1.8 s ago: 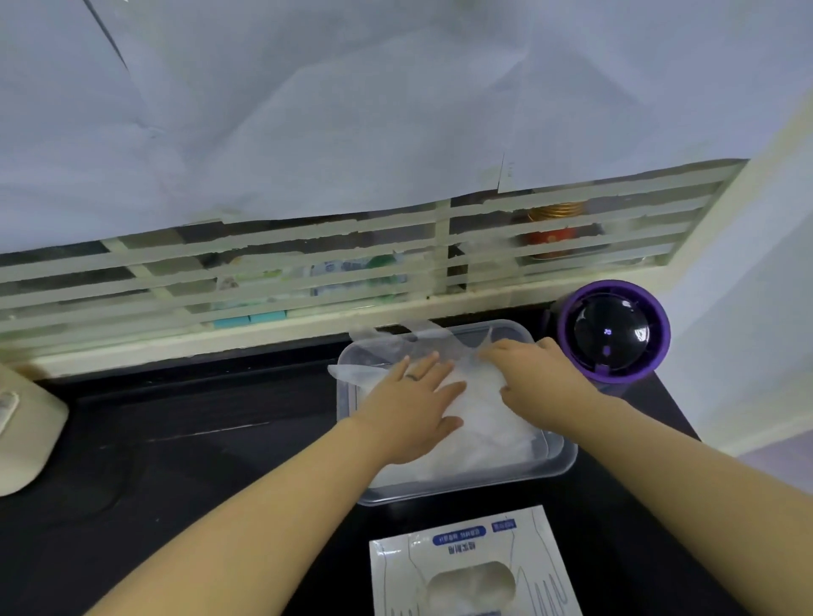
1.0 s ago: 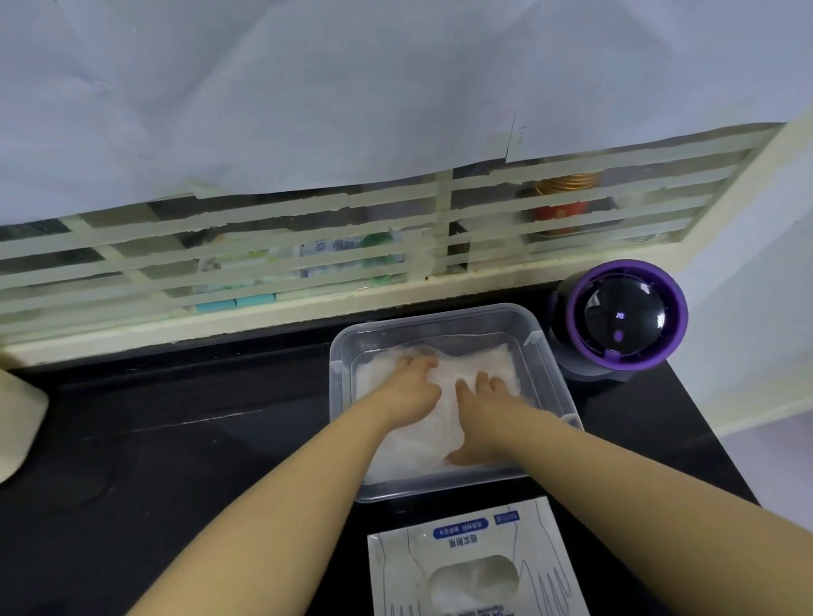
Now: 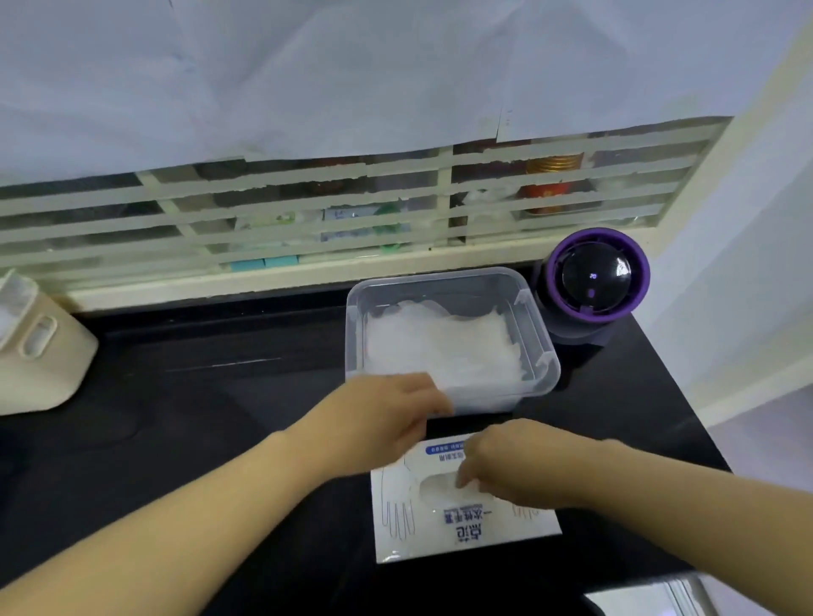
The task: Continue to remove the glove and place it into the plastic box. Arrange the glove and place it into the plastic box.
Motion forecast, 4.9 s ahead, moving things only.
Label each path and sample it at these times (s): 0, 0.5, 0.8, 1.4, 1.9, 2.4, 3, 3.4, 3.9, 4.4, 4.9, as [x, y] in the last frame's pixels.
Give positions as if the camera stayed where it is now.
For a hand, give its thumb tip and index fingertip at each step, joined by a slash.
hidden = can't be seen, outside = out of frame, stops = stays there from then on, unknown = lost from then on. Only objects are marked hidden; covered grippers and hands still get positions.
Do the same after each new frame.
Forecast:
translucent disposable glove: hidden hidden [455, 487] [479, 384] [459, 364] [468, 370] [518, 356] [526, 267] [505, 231] [458, 201] [428, 235]
translucent disposable glove: hidden hidden hidden hidden hidden hidden [340, 412] [345, 436] [380, 395] [337, 416] [355, 373]
left hand: [424, 413]/[447, 414] [407, 546]/[430, 439] [405, 548]/[429, 438] [453, 374]/[449, 379] [406, 316]/[411, 328] [447, 317]/[408, 212] [340, 295]/[367, 316] [491, 327]/[483, 272] [499, 258]/[488, 233] [431, 349]/[433, 348] [367, 241]/[403, 274]
right hand: [472, 476]/[445, 477] [475, 497]/[458, 495] [452, 447]/[455, 456] [511, 360]/[495, 374] [518, 315]/[464, 343] [468, 343]/[456, 352] [524, 296]/[513, 319] [505, 208]/[480, 223] [497, 178]/[470, 188] [471, 148]/[458, 156] [461, 160]/[427, 184]

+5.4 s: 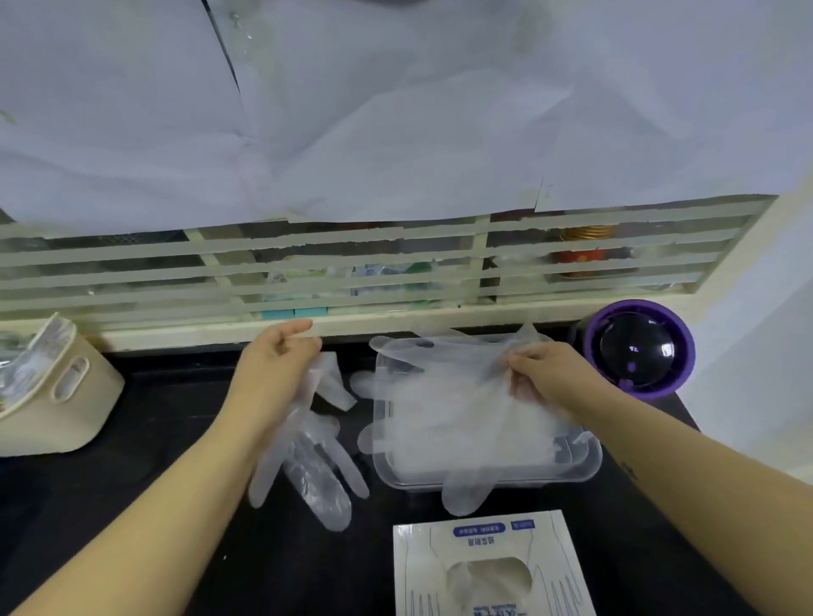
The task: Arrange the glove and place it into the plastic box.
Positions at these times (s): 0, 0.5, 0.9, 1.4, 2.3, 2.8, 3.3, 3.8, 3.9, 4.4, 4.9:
translucent disposable glove: [464, 400] [479, 407] [463, 420] [470, 439] hidden hidden hidden hidden hidden hidden hidden
translucent disposable glove: [309, 438] [338, 419] [350, 403] [365, 461] [491, 393] [478, 418] [474, 404] [472, 419] [466, 421] [470, 423] [479, 428]
left hand: [324, 336]/[320, 316] [458, 414]/[459, 383] [461, 411]/[460, 386] [463, 390]/[455, 366] [486, 334]/[483, 328] [470, 331]/[474, 318] [464, 385]/[483, 360] [465, 415]/[479, 400] [463, 409]/[482, 400] [476, 447]/[472, 382] [462, 411]/[482, 386]
right hand: [511, 356]/[500, 377] [517, 353]/[510, 309] [469, 453]/[463, 388] [467, 422]/[463, 375] [546, 345]/[511, 328] [531, 345]/[540, 334] [510, 373]/[488, 361] [490, 389]/[478, 350] [477, 426]/[468, 380] [472, 457]/[485, 392] [489, 455]/[482, 448]

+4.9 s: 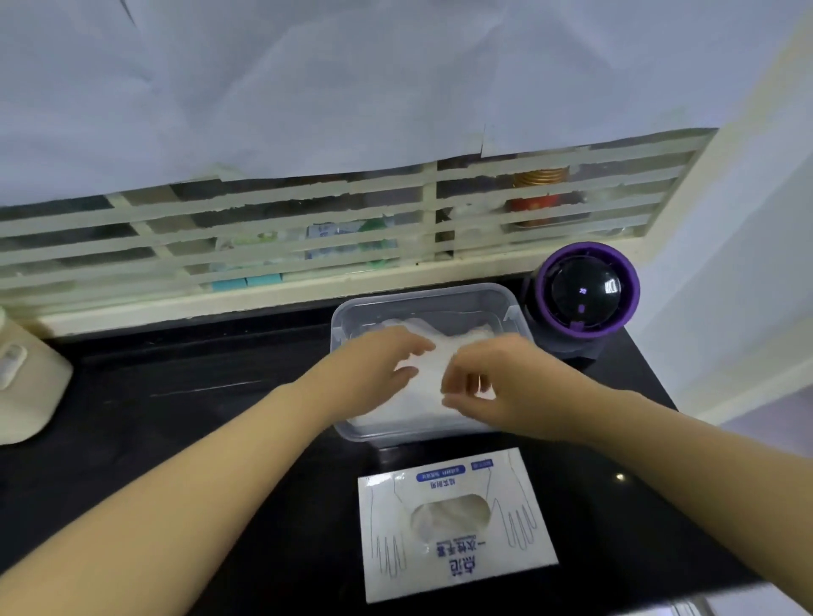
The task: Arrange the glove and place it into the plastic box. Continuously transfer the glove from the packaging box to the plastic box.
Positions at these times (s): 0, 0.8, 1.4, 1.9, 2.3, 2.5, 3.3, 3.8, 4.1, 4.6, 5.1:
translucent disposable glove: hidden [463, 499] [529, 496] [537, 426] [488, 375] [448, 349] [309, 288] [316, 293] [324, 361] [380, 287] [430, 273]
white cardboard glove box: [452, 523] [454, 521] [448, 499] stops
left hand: [418, 362]/[437, 338] [415, 574]/[422, 492] [516, 414]/[498, 368] [474, 363]/[486, 367] [426, 325]/[432, 351] [363, 317]/[374, 340] [327, 239]/[325, 247] [312, 272]/[337, 291] [330, 332]/[329, 361] [316, 401]/[318, 409] [338, 258]/[331, 238]
right hand: [439, 399]/[434, 393] [464, 415]/[461, 431] [565, 387]/[535, 398] [669, 360]/[555, 405] [562, 348]/[558, 368] [559, 304]/[538, 314] [474, 242]/[463, 266] [441, 247]/[390, 323] [364, 295]/[355, 350] [442, 250]/[402, 214] [478, 263]/[460, 179]

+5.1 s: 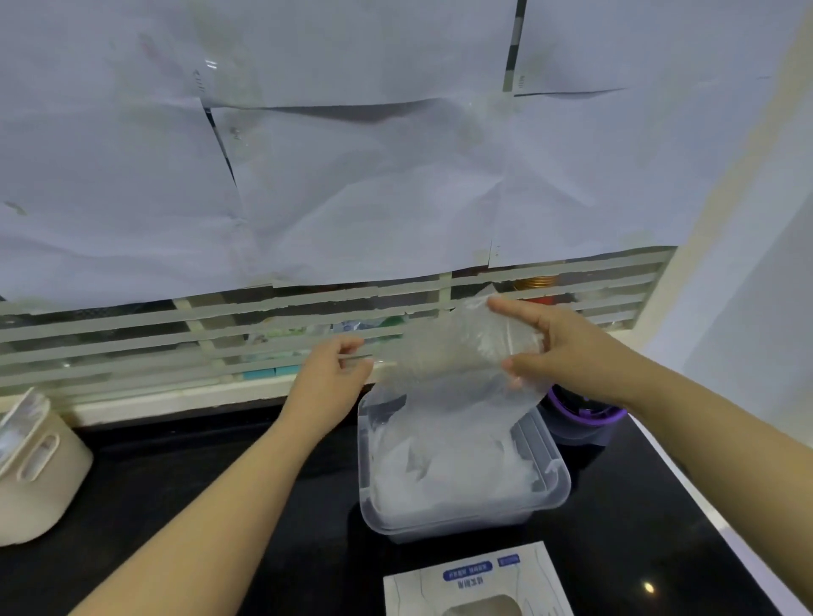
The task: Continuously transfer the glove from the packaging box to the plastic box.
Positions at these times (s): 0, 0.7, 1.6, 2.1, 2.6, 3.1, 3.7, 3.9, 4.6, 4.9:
translucent disposable glove: [457, 368] [463, 436] [447, 460] [449, 462] hidden hidden hidden hidden hidden hidden
translucent disposable glove: hidden hidden hidden hidden hidden outside [511, 497] [493, 504] [469, 462] [461, 454]
white cardboard glove box: [475, 588] [475, 588] [475, 588] [475, 588] outside outside stops
left hand: [373, 354]/[366, 336] [453, 470]/[454, 435] [439, 491]/[447, 438] [437, 452]/[443, 424] outside/[449, 598] outside/[448, 561] outside/[486, 548] [494, 481]/[494, 482] [428, 410]/[466, 422] [420, 404]/[454, 410]
right hand: [499, 360]/[480, 292] [483, 426]/[470, 395] [459, 502]/[453, 436] [458, 452]/[449, 422] outside outside [530, 474]/[510, 481] [504, 508]/[482, 493] [489, 495]/[508, 392] [503, 428]/[490, 425]

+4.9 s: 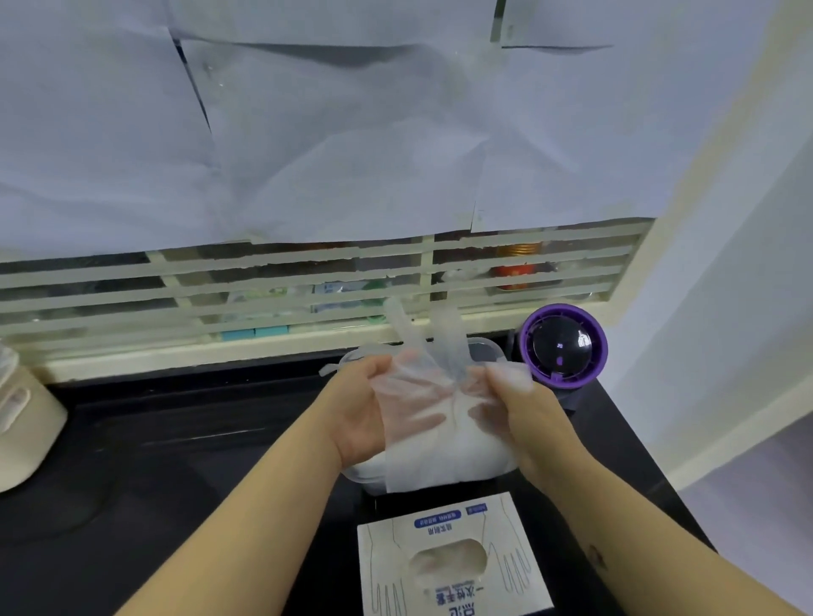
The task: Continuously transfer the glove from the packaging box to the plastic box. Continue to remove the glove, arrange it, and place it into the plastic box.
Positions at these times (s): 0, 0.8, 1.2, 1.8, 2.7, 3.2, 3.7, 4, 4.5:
translucent disposable glove: [434, 406] [393, 396] [423, 394] [428, 385] [423, 420] [446, 408] hidden hidden hidden
translucent disposable glove: hidden hidden hidden hidden hidden hidden hidden [448, 530] [453, 420]
left hand: [397, 359]/[430, 366] [363, 338]/[418, 363] [381, 349]/[407, 335] [422, 406]/[433, 389] [414, 416]/[405, 390] [432, 439]/[451, 433] outside/[424, 508] outside/[421, 510] [440, 386]/[449, 384]
right hand: [477, 384]/[464, 382] [377, 477]/[357, 455] [457, 374]/[481, 331] [464, 381]/[463, 319] [433, 455]/[429, 397] [449, 533]/[434, 535] [464, 580]/[441, 572] [453, 472]/[453, 486] [487, 412]/[470, 424]

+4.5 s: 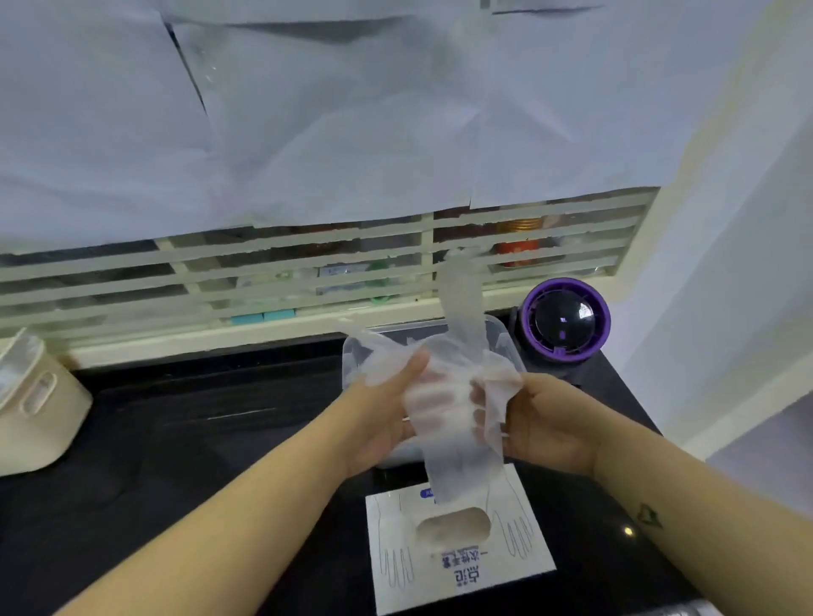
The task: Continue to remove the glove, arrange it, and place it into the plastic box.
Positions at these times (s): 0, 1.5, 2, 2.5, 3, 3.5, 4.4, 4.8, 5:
translucent disposable glove: [451, 387] [461, 244] [403, 334] [427, 358] [428, 387] [430, 396] [436, 383] hidden hidden
left hand: [436, 353]/[447, 355] [359, 291]/[407, 330] [341, 281]/[409, 304] [437, 360]/[446, 355] [416, 410]/[424, 385] [414, 379]/[441, 360] [408, 464]/[429, 466] [413, 569]/[430, 480] [410, 572]/[431, 484]
right hand: [485, 381]/[468, 391] [444, 265]/[441, 268] [458, 392]/[445, 382] [458, 398]/[446, 395] [438, 415]/[423, 378] [434, 434]/[430, 366] [483, 517]/[465, 517] [454, 532]/[448, 535] [447, 521]/[455, 535]

